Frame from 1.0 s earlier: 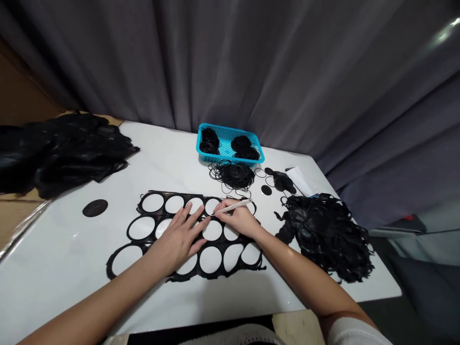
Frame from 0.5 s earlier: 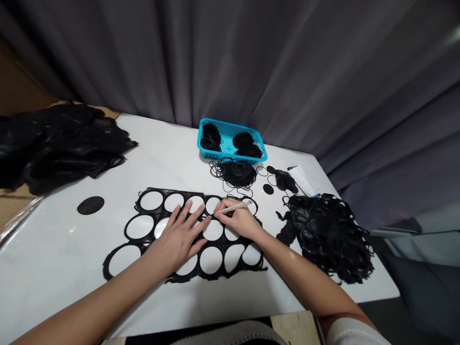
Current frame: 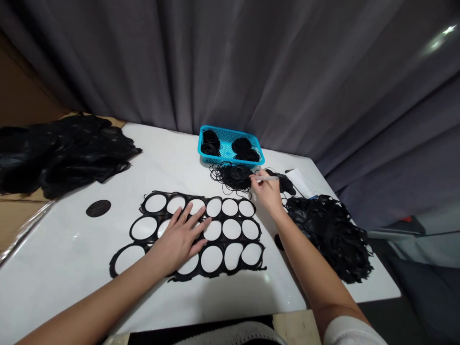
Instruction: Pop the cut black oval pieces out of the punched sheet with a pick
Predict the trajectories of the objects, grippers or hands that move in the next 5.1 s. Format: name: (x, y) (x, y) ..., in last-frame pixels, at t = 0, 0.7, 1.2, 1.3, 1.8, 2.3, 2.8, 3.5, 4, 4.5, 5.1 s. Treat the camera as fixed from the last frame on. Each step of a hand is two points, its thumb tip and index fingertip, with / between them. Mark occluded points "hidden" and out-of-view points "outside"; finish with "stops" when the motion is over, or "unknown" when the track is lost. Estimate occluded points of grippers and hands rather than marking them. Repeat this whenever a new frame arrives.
white pick tool: (266, 178) (233, 232) (232, 236) (232, 236) (246, 207) (260, 207) (275, 224) (230, 265) (268, 218) (239, 230) (243, 223)
small bunch of thin black rings: hidden (216, 229) (215, 230) (215, 231) (233, 205) (255, 211) (254, 227) (231, 245) (249, 215) (212, 248) (214, 235)
left hand: (205, 237)/(211, 220) (202, 266)/(213, 244) (200, 264)/(212, 246) (200, 264)/(212, 246) (199, 265)/(210, 248) (200, 221)/(207, 204) (204, 268)/(209, 257) (200, 294)/(209, 273) (197, 293)/(206, 274) (183, 307)/(196, 283) (178, 306)/(188, 282)
right hand: (250, 179)/(249, 182) (216, 240)/(221, 245) (215, 241)/(217, 247) (215, 241)/(217, 247) (239, 206)/(236, 210) (261, 202)/(265, 200) (249, 230)/(258, 234) (214, 268)/(215, 274) (255, 216)/(251, 217) (215, 240)/(223, 238) (217, 226)/(226, 225)

